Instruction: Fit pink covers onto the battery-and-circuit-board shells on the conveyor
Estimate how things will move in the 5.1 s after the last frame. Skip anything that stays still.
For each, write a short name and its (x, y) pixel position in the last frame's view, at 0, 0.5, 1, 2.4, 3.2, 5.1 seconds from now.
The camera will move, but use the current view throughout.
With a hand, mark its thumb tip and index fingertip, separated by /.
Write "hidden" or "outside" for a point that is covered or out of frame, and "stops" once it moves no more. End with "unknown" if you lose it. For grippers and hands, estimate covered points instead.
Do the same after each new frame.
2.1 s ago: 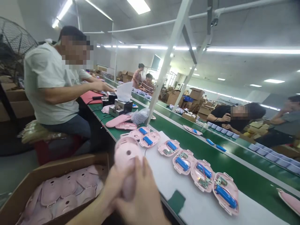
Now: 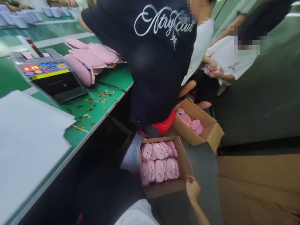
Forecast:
cardboard box of pink covers: (164, 167) (168, 162) stops
pink oval cover with wire: hidden hidden (146, 152) hidden outside outside
right hand: (183, 171)/(182, 175) (168, 163)/(169, 164) (148, 155)/(148, 146) unknown

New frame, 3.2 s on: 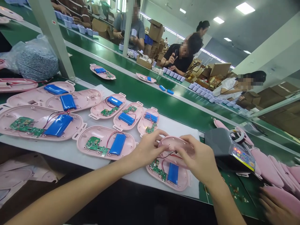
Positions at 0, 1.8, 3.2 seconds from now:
left hand: (170, 148)/(168, 140) (169, 144)/(165, 148) (162, 148)/(166, 148)
right hand: (178, 144)/(178, 144) (241, 178)/(233, 173) (168, 141)/(179, 145)

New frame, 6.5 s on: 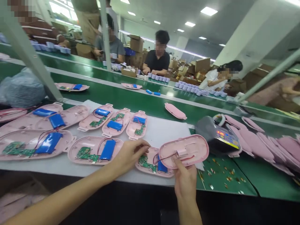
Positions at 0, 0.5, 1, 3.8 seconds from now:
pink oval cover with wire: (184, 151) (173, 148) (164, 143) (161, 147)
right hand: (175, 154)/(181, 146) (151, 149)/(166, 136) (157, 138)/(165, 118) (242, 152)/(232, 157)

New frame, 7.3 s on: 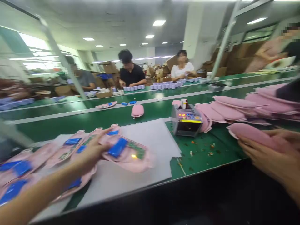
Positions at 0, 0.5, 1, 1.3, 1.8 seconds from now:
pink shell with battery and lit circuit board: (127, 153) (144, 170) (122, 175) (116, 177) (116, 179)
left hand: (115, 141)/(113, 132) (137, 168)/(142, 155) (110, 158)/(111, 157) (95, 166)/(106, 168) (97, 166)/(96, 173)

